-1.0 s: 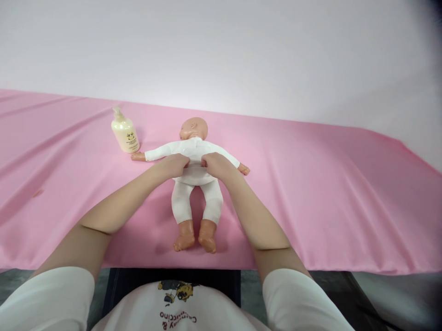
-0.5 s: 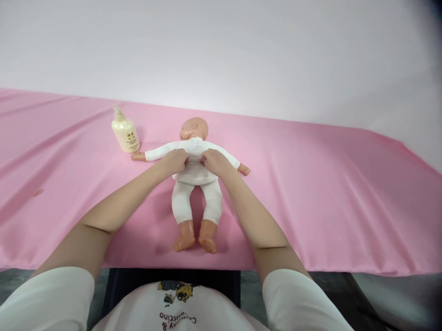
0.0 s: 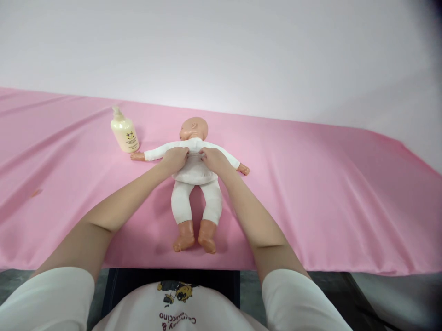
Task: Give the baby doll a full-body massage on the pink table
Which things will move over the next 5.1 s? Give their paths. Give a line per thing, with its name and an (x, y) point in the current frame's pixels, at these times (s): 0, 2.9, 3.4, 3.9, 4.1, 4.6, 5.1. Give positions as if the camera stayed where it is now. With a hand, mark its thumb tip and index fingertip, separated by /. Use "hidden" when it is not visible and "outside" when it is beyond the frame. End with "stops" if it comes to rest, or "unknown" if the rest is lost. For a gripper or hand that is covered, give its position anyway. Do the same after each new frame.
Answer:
left hand: (187, 155)/(186, 156) (195, 163)/(194, 165) (195, 159)/(192, 161) (192, 155)/(191, 157) (192, 153)/(191, 155) (193, 148)/(191, 147) (190, 149)/(189, 149)

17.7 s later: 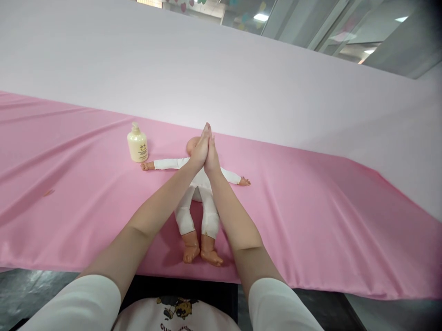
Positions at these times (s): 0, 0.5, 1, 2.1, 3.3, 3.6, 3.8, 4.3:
left hand: (217, 134)/(218, 123) (212, 133)/(212, 125) (205, 148)/(204, 139) (197, 145)/(196, 138) (198, 144)/(196, 136) (198, 144)/(198, 138) (198, 144)/(195, 136) (197, 143)/(198, 138)
right hand: (195, 138)/(190, 131) (209, 139)/(200, 123) unknown

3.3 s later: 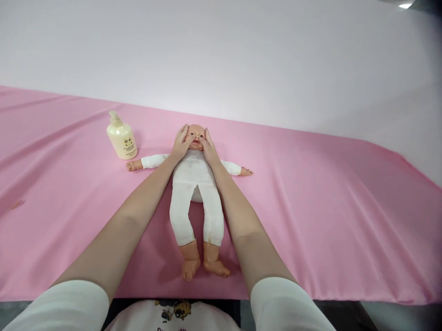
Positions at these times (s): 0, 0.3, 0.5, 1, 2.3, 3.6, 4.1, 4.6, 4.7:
left hand: (194, 134)/(192, 125) (194, 134)/(195, 127) (194, 134)/(191, 124) (193, 134)/(194, 127) (184, 129)/(187, 126) (191, 133)/(186, 125) (196, 139)/(186, 125) (191, 133)/(185, 124) (189, 132)/(185, 125)

